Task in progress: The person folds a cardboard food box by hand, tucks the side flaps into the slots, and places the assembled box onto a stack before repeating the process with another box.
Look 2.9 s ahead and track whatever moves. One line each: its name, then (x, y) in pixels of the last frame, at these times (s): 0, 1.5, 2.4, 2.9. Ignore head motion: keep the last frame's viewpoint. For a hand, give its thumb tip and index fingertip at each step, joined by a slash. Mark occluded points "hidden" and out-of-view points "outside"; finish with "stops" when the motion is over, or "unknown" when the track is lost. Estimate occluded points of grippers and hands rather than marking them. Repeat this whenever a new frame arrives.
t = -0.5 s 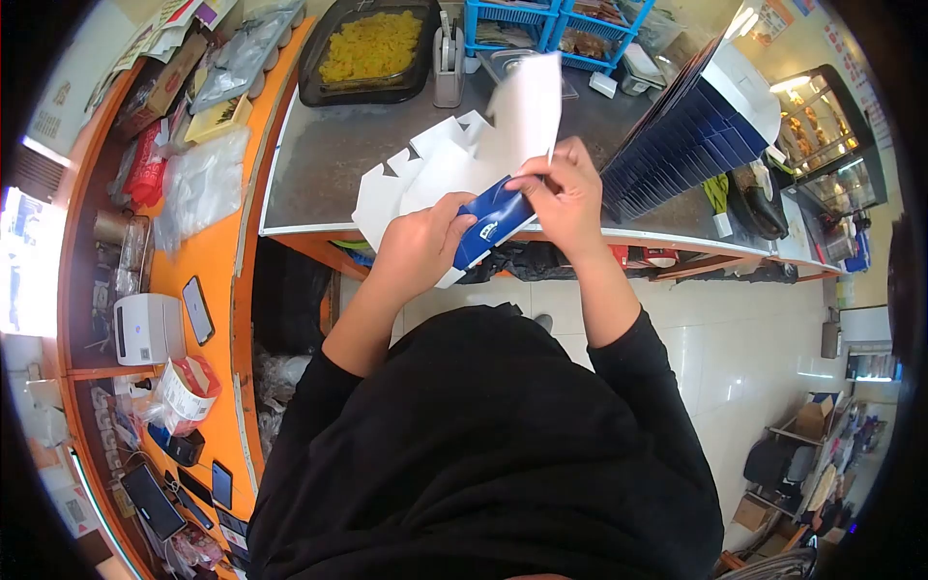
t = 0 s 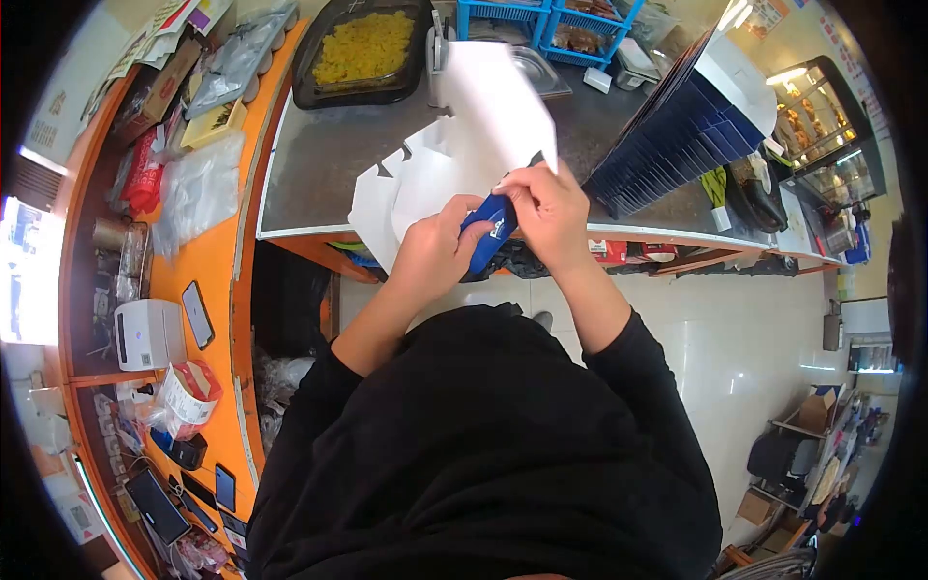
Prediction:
blue, orange and white cardboard food box: (496, 171) (480, 253) (559, 266) (642, 278)
left hand: (484, 227)/(477, 208) (510, 302)/(510, 298) (479, 251)/(470, 259) (581, 271)/(566, 269)
right hand: (510, 187)/(507, 183) (527, 271)/(525, 267) (612, 280)/(606, 236) (685, 273)/(678, 233)

